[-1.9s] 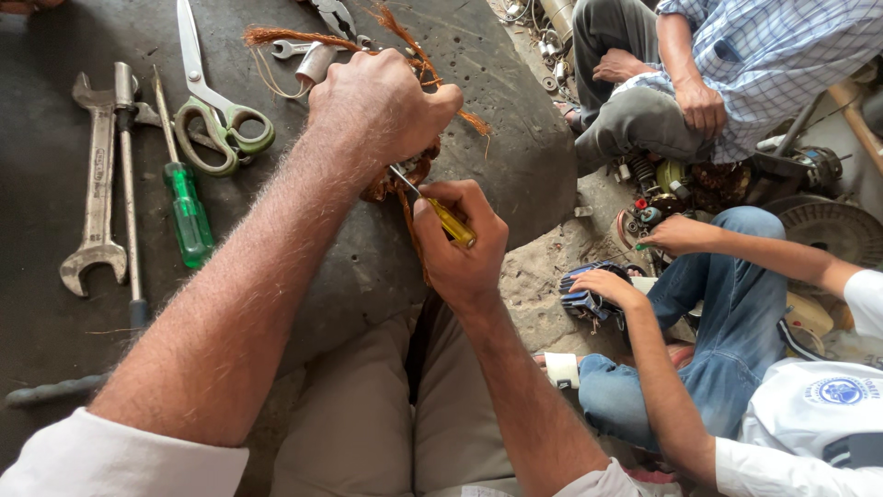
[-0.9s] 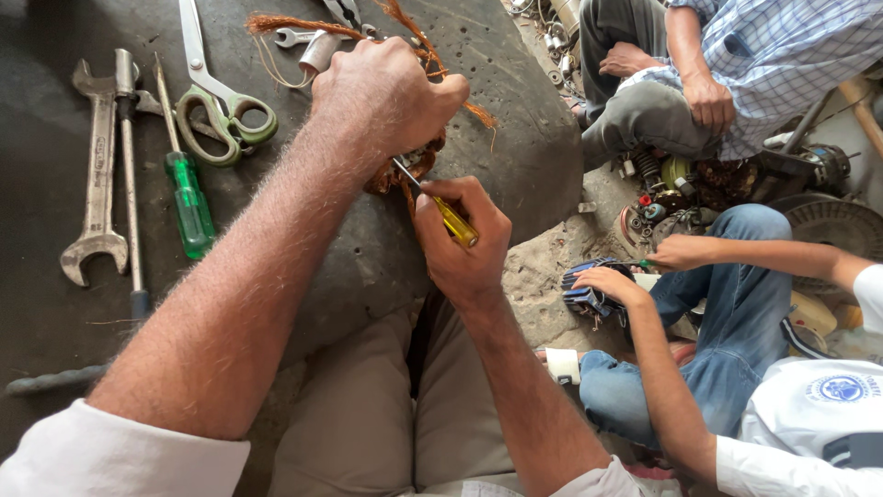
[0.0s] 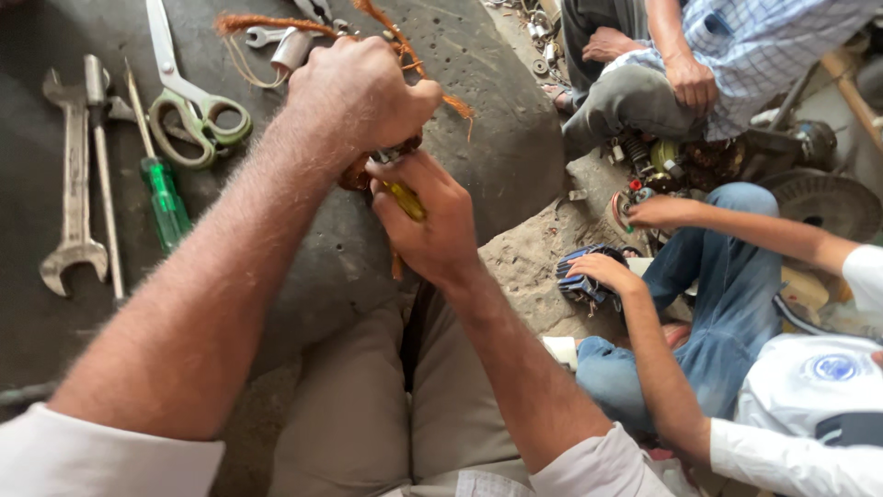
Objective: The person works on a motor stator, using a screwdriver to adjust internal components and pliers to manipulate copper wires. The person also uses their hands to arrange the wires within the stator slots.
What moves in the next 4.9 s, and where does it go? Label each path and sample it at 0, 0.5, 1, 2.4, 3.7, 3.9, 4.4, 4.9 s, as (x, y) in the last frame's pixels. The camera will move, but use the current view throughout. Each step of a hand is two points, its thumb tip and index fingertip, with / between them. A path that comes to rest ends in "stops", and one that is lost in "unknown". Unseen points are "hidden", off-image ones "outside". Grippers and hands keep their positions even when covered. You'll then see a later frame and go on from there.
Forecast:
copper-wound motor stator: (378, 152) (376, 149) (363, 139) (375, 143) (350, 171) (351, 170) (359, 169) (361, 169)
yellow-handled screwdriver: (397, 191) (419, 187) (440, 176) (482, 156) (479, 148) (487, 206) (378, 212) (379, 207)
left hand: (418, 89)/(374, 78) (422, 75)/(363, 62) (383, 49)/(355, 78) (427, 173)/(399, 71) (400, 96)/(337, 91) (396, 88)/(342, 86) (393, 90)/(345, 94) (400, 87)/(343, 83)
right hand: (383, 190)/(378, 169) (408, 182)/(414, 169) (447, 169)/(445, 161) (497, 159)/(496, 139) (484, 165)/(502, 131) (446, 208)/(477, 158) (344, 196)/(364, 189) (349, 191)/(369, 197)

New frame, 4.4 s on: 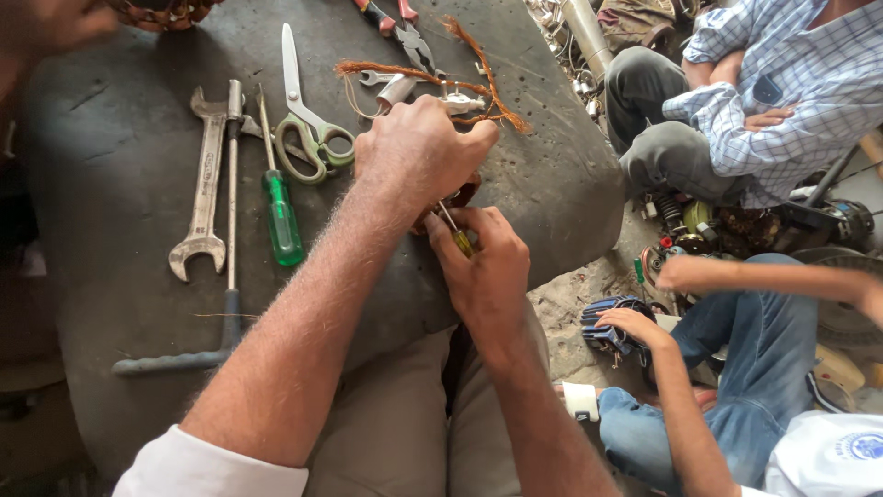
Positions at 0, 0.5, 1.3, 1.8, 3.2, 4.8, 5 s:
copper-wound motor stator: (441, 196) (445, 196) (441, 196) (420, 187) (429, 202) (467, 201) (503, 207)
yellow-handled screwdriver: (458, 235) (457, 230) (456, 223) (470, 244) hidden (450, 140) (450, 140)
left hand: (486, 132)/(435, 131) (492, 131)/(436, 122) (485, 134)/(428, 124) (466, 110)/(425, 123) (508, 118)/(448, 137) (525, 133)/(486, 126) (572, 140)/(520, 135)
right hand: (433, 218)/(447, 214) (434, 214)/(448, 221) (434, 211)/(445, 214) (457, 242)/(465, 213) (441, 236)/(432, 213) (531, 56)/(539, 46) (545, 10)/(558, 7)

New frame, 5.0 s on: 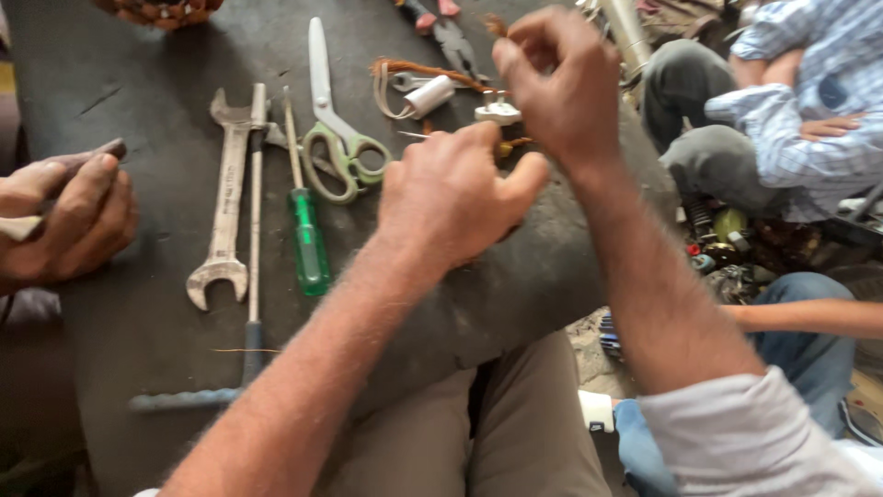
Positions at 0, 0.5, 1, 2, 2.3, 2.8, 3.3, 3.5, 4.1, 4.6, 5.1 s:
copper-wound motor stator: (476, 232) (468, 229) (461, 227) (415, 224) (407, 226) (414, 226) (406, 225) (407, 226) (410, 224) (415, 226) (418, 224)
red-handled pliers: (436, 19) hidden hidden (449, 361) (467, 351) (428, 334) (440, 323) (432, 327) (432, 334) (435, 337) (440, 339)
left hand: (534, 165)/(488, 163) (622, 183)/(582, 188) (499, 178)/(486, 173) (473, 181)/(421, 170) (448, 160)/(407, 164) (457, 168)/(413, 169) (450, 184)/(419, 174) (448, 177)/(415, 175) (446, 170)/(411, 177) (461, 167)/(409, 158) (460, 169)/(413, 158)
right hand: (501, 47)/(514, 42) (532, 28)/(556, 22) (856, 97)/(783, 128) (438, 407)/(444, 326) (444, 365)/(447, 339) (461, 353)/(411, 326) (467, 332)/(438, 330) (449, 346)/(419, 332) (447, 344)/(423, 344) (460, 337)/(446, 366) (460, 335)/(425, 348)

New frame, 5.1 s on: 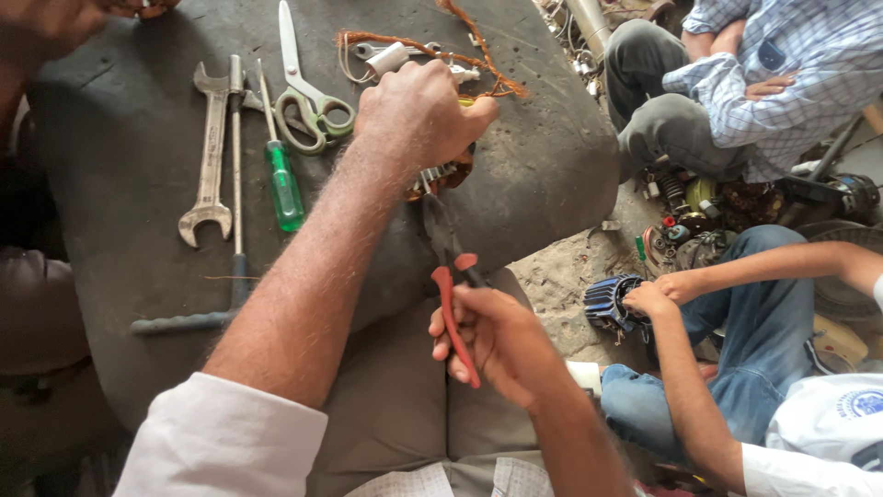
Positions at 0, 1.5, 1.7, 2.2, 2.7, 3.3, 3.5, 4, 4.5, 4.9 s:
red-handled pliers: (458, 280) (463, 287) (451, 271) (452, 268) (465, 261) (465, 264) (460, 284) (518, 311) (510, 193) (534, 226)
small white slot wedge: hidden hidden hidden hidden hidden hidden (433, 187) (499, 209) (500, 114) (499, 126)
left hand: (488, 106)/(437, 95) (481, 95)/(429, 86) (492, 110)/(445, 100) (495, 123)/(453, 108) (499, 120)/(455, 105) (498, 119)/(456, 105) (500, 118)/(458, 99) (499, 123)/(453, 102) (483, 107)/(432, 102) (485, 104)/(428, 100)
right hand: (478, 279)/(442, 290) (473, 304)/(440, 303) (471, 283)/(429, 281) (470, 260)/(453, 282) (479, 256)/(469, 282) (481, 264)/(470, 287) (477, 286)/(460, 310) (540, 316)/(514, 326) (531, 189)/(500, 196) (540, 228)/(512, 232)

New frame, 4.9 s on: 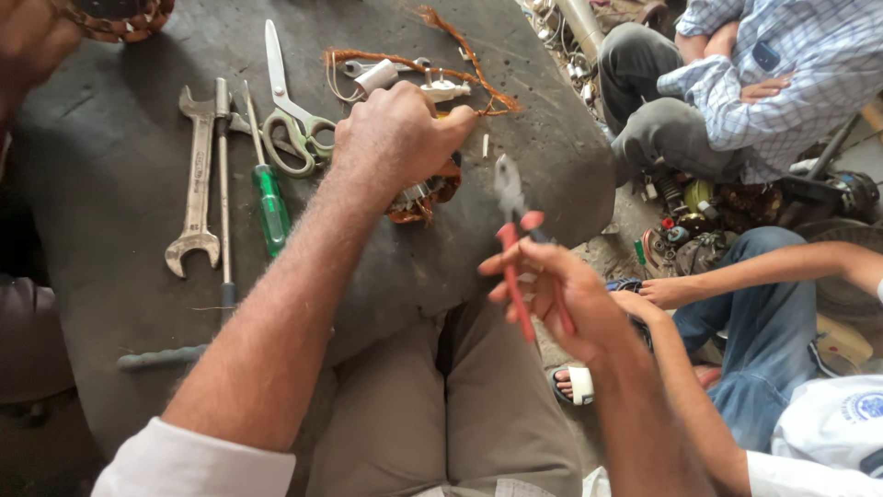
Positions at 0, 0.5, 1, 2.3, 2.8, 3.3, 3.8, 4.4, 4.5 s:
red-handled pliers: (523, 239) (503, 140) stops
left hand: (468, 117)/(411, 113) (484, 122)/(415, 112) (453, 92)/(438, 89) (462, 80)/(404, 95) (473, 88)/(404, 96) (474, 99)/(410, 101) (474, 104)/(411, 99) (455, 91)/(401, 94) (456, 94)/(402, 90)
right hand: (528, 240)/(501, 244) (469, 185)/(481, 171) (420, 203)/(428, 202) (417, 206)/(424, 192) (413, 202)/(421, 203) (424, 192)/(430, 196) (423, 196)/(430, 186) (418, 205)/(431, 181) (417, 205)/(430, 183)

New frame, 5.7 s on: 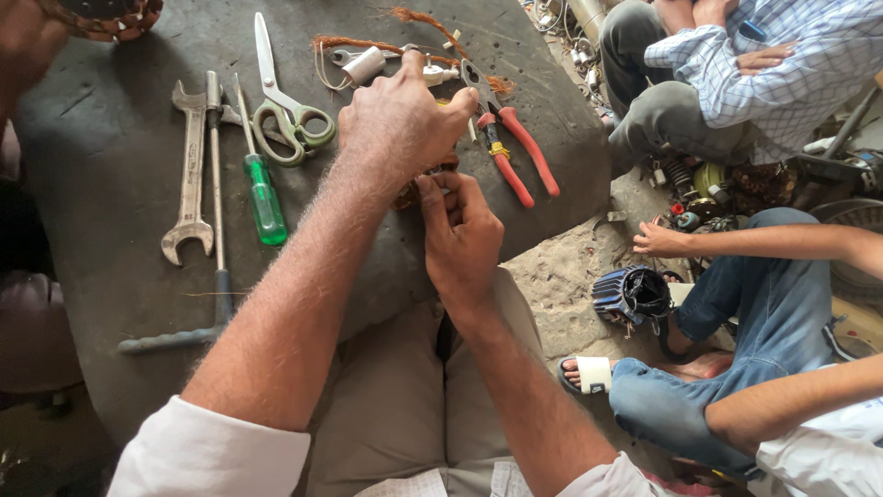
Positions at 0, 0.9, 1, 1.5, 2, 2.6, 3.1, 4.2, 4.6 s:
left hand: (472, 98)/(407, 58) (464, 96)/(407, 61) (464, 96)/(409, 63) (467, 96)/(410, 67) (472, 98)/(413, 84) (473, 99)/(413, 85) (474, 102)/(415, 86) (451, 86)/(401, 67) (451, 93)/(400, 63)
right hand: (424, 180)/(431, 181) (413, 188)/(422, 180) (411, 190)/(423, 186) (417, 189)/(424, 187) (421, 185)/(428, 186) (422, 185)/(428, 185) (419, 187)/(428, 188) (419, 188)/(426, 179) (411, 194)/(425, 182)

